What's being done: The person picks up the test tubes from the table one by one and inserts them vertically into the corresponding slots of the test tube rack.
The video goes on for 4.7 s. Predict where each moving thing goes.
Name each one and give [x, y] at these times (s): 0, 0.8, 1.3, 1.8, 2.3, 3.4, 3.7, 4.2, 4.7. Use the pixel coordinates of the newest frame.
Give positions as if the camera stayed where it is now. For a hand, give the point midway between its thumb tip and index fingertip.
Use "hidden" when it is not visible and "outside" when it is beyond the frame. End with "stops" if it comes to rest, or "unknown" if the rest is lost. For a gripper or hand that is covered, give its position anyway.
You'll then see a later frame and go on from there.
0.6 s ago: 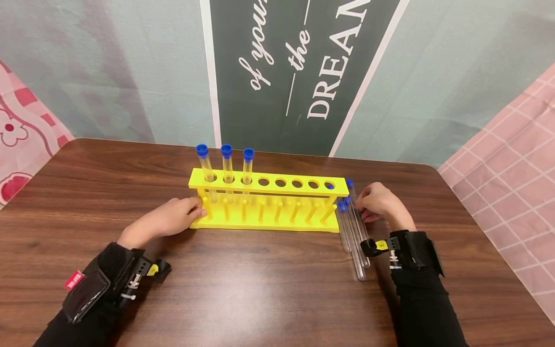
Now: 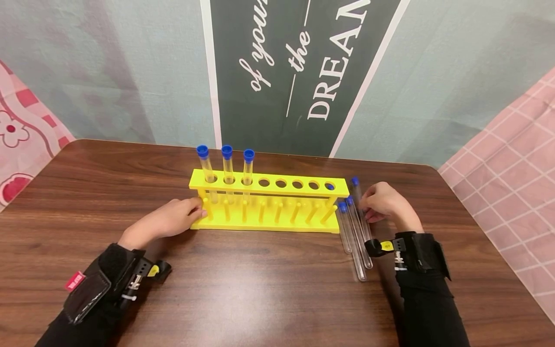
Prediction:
clear test tube with blue cap: [362, 210] [364, 204] [360, 200] [355, 198] [348, 199] [323, 208] [319, 208] [312, 212] [311, 214]
right hand: [368, 206] [370, 198] [368, 193] [364, 193] [357, 198] [329, 209] [326, 211] [319, 216] [316, 217]

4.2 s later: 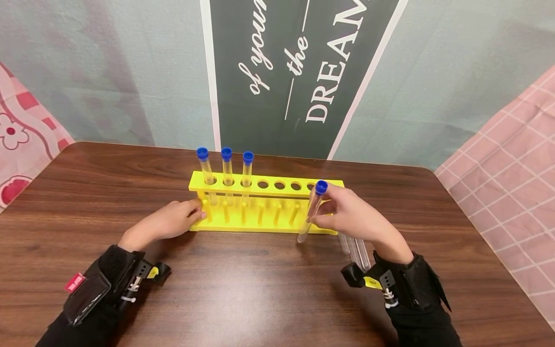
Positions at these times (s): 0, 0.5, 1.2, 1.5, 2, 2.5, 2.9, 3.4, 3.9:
clear test tube with blue cap: [310, 213] [309, 215] [305, 217] [306, 216] [305, 215] [301, 214] [294, 211] [285, 208] [281, 202]
right hand: [317, 217] [314, 218] [312, 220] [311, 220] [311, 220] [306, 217] [299, 216] [291, 212] [285, 205]

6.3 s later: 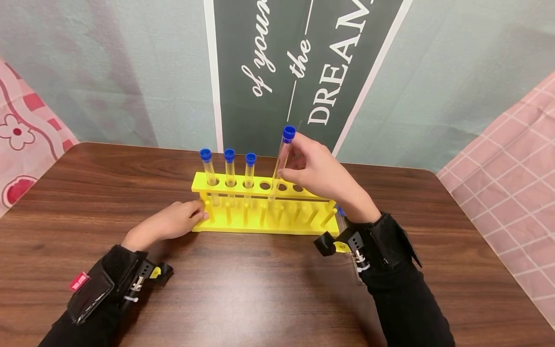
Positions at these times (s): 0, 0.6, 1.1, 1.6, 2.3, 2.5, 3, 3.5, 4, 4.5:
clear test tube with blue cap: [280, 165] [279, 157] [276, 153] [273, 158] [271, 170] [270, 172] [269, 177] [268, 180] [267, 183] [267, 185]
right hand: [285, 168] [285, 159] [282, 155] [278, 158] [276, 168] [275, 170] [274, 174] [274, 177] [275, 181] [276, 183]

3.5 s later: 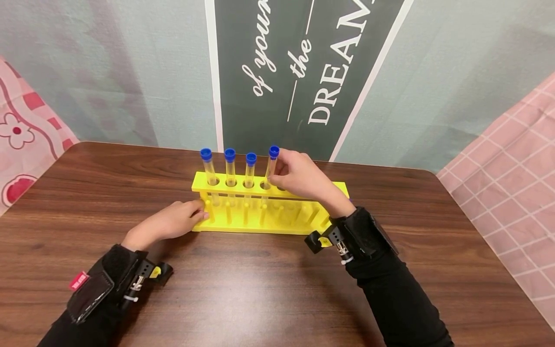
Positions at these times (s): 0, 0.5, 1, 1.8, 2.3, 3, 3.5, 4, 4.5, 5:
right hand: [274, 176] [276, 180] [276, 183] [281, 180] [289, 186] [309, 199] [334, 202] [349, 199] [360, 199] [364, 203]

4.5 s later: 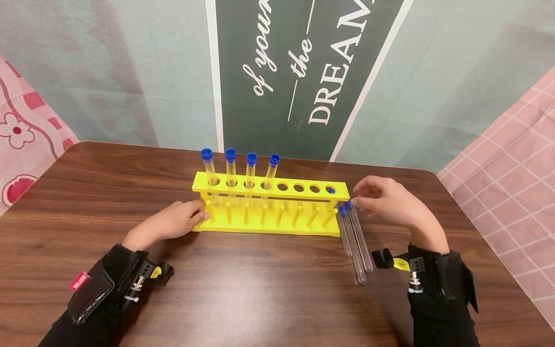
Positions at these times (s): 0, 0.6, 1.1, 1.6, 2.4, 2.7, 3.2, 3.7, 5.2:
clear test tube with blue cap: [361, 236] [361, 236] [361, 236] [361, 236] [361, 234] [361, 235] [362, 235] [364, 234] [367, 225]
right hand: [361, 198] [364, 202] [364, 207] [361, 212] [360, 219] [361, 220] [361, 221] [362, 219] [370, 209]

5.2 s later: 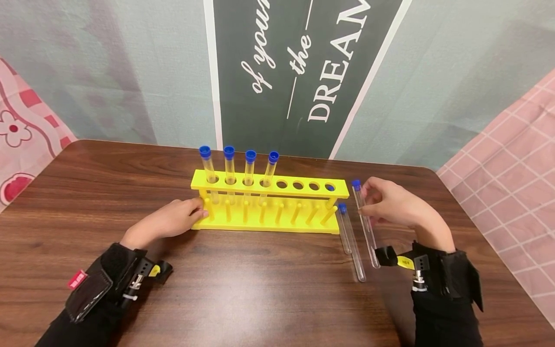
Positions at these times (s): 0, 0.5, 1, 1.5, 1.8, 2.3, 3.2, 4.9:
clear test tube with blue cap: [366, 224] [356, 223] [341, 224] [326, 219] [317, 220] [310, 220] [305, 223] [305, 222]
right hand: [369, 207] [361, 209] [347, 214] [334, 214] [327, 215] [320, 218] [314, 222] [314, 221]

